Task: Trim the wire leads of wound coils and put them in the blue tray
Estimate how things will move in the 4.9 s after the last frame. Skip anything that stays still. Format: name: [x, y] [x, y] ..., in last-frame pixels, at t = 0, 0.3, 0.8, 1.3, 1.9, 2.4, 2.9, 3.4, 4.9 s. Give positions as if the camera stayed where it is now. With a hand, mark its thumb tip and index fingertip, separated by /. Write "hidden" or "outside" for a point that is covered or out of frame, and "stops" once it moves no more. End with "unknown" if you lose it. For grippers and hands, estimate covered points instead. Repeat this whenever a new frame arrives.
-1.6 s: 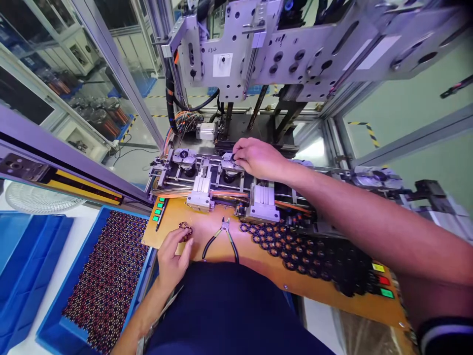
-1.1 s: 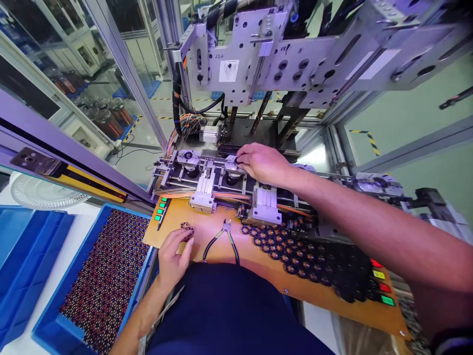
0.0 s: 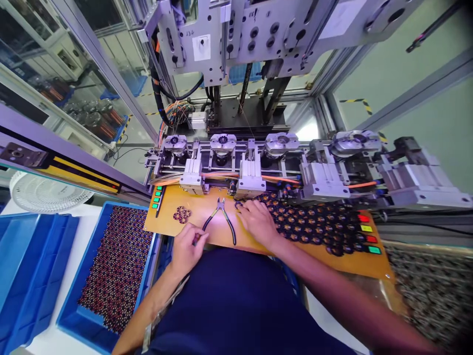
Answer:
black ring stator core: [239, 205] [223, 217] [214, 236] [249, 201] [283, 130] [283, 134] stops
left hand: [205, 234]/[205, 236] [213, 239]/[211, 229] [216, 244]/[216, 226] [204, 233]/[202, 217] [195, 222]/[196, 213] [196, 223]/[197, 216] [199, 230]/[200, 224] [205, 239]/[206, 231] [225, 235]/[226, 224]
right hand: [238, 210]/[236, 210] [228, 219]/[226, 221] [219, 239]/[213, 238] [253, 200]/[247, 202] [289, 134]/[280, 139] [302, 143]/[279, 138] [299, 146]/[276, 141] [279, 195]/[268, 184] [253, 221]/[247, 223]

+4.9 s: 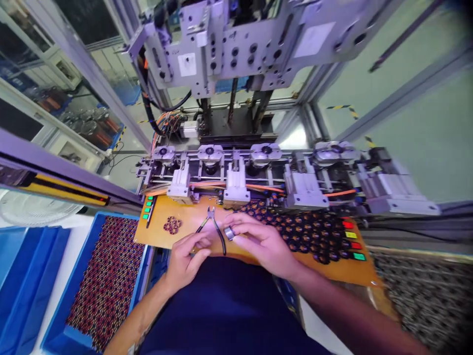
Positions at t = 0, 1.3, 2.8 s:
black ring stator core: [229, 233] [347, 133] [348, 140]
left hand: [211, 248]/[213, 236] [201, 236]/[201, 229] [162, 240]/[158, 234]
right hand: [237, 234]/[231, 236] [346, 140]/[333, 144] [423, 212]/[456, 184]

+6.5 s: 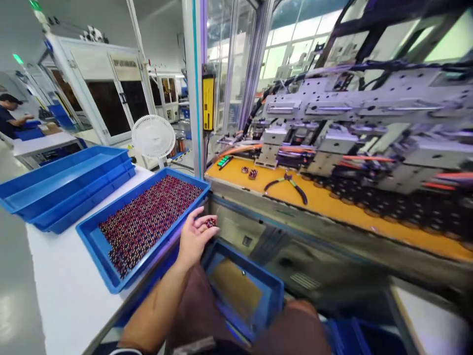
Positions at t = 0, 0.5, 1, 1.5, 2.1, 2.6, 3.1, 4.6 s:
red wire wound coil: [211, 224] [231, 316] [244, 283] [263, 272] [274, 283] [270, 280] [272, 280] [282, 298]
left hand: [218, 230]/[204, 212] [239, 325]/[225, 277] [254, 308]/[238, 258] [263, 289]/[258, 250] [273, 302]/[273, 263] [277, 299]/[271, 269] [275, 297]/[278, 274] [281, 311]/[282, 292]

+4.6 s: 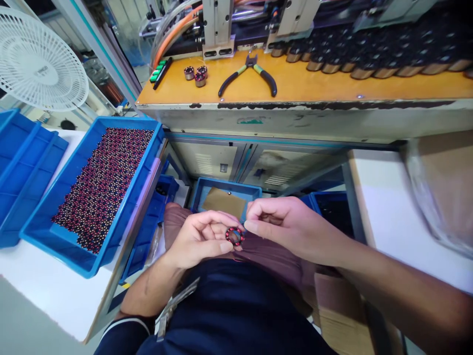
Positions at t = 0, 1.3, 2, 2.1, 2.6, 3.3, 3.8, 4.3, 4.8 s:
red wire wound coil: [235, 236] [234, 239] [232, 238] [230, 237] [228, 241] [228, 246] [227, 247] [226, 250] [230, 239]
left hand: [234, 251]/[235, 228] [234, 256]/[235, 231] [231, 255]/[229, 232] [231, 255]/[227, 231] [229, 261]/[233, 232] [229, 269]/[234, 238] [226, 266]/[233, 237] [222, 267]/[234, 240] [235, 260]/[232, 224]
right hand: [242, 222]/[252, 234] [243, 227]/[245, 236] [241, 228]/[244, 243] [240, 229]/[243, 244] [242, 231]/[246, 247] [255, 243]/[246, 237] [244, 251]/[237, 248] [243, 256]/[236, 254] [244, 235]/[241, 241]

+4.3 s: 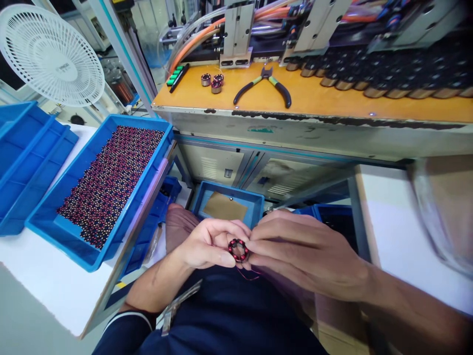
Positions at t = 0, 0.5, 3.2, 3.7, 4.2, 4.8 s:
red wire wound coil: [238, 250] [242, 240] [239, 250] [233, 245] [236, 232] [229, 222]
left hand: [234, 267]/[246, 241] [245, 261]/[244, 226] [225, 249]/[245, 246] [210, 246]/[222, 232] [236, 253]/[235, 232] [235, 241]/[229, 223]
right hand: [256, 257]/[249, 255] [256, 237]/[254, 242] unknown

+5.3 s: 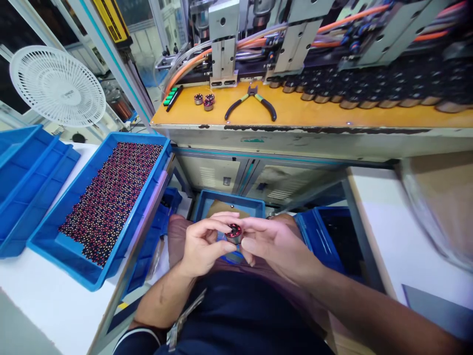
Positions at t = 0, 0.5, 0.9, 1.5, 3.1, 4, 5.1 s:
red wire wound coil: [234, 233] [247, 221] [243, 232] [241, 232] [186, 229] [209, 230] [210, 230]
green and black wire cutters: [251, 100] [251, 100] [251, 100] [251, 100] [254, 106] [247, 263] [240, 256]
left hand: [239, 253]/[232, 233] [217, 225]/[214, 217] [255, 246]/[245, 221] [246, 247]/[245, 226] [190, 238]/[188, 232] [211, 242]/[212, 232] [213, 241]/[214, 233]
right hand: [235, 240]/[228, 235] [248, 224]/[249, 217] [252, 237]/[247, 234] [252, 237]/[248, 241] [252, 130]/[256, 109] [257, 291]/[238, 252] [250, 282]/[229, 248]

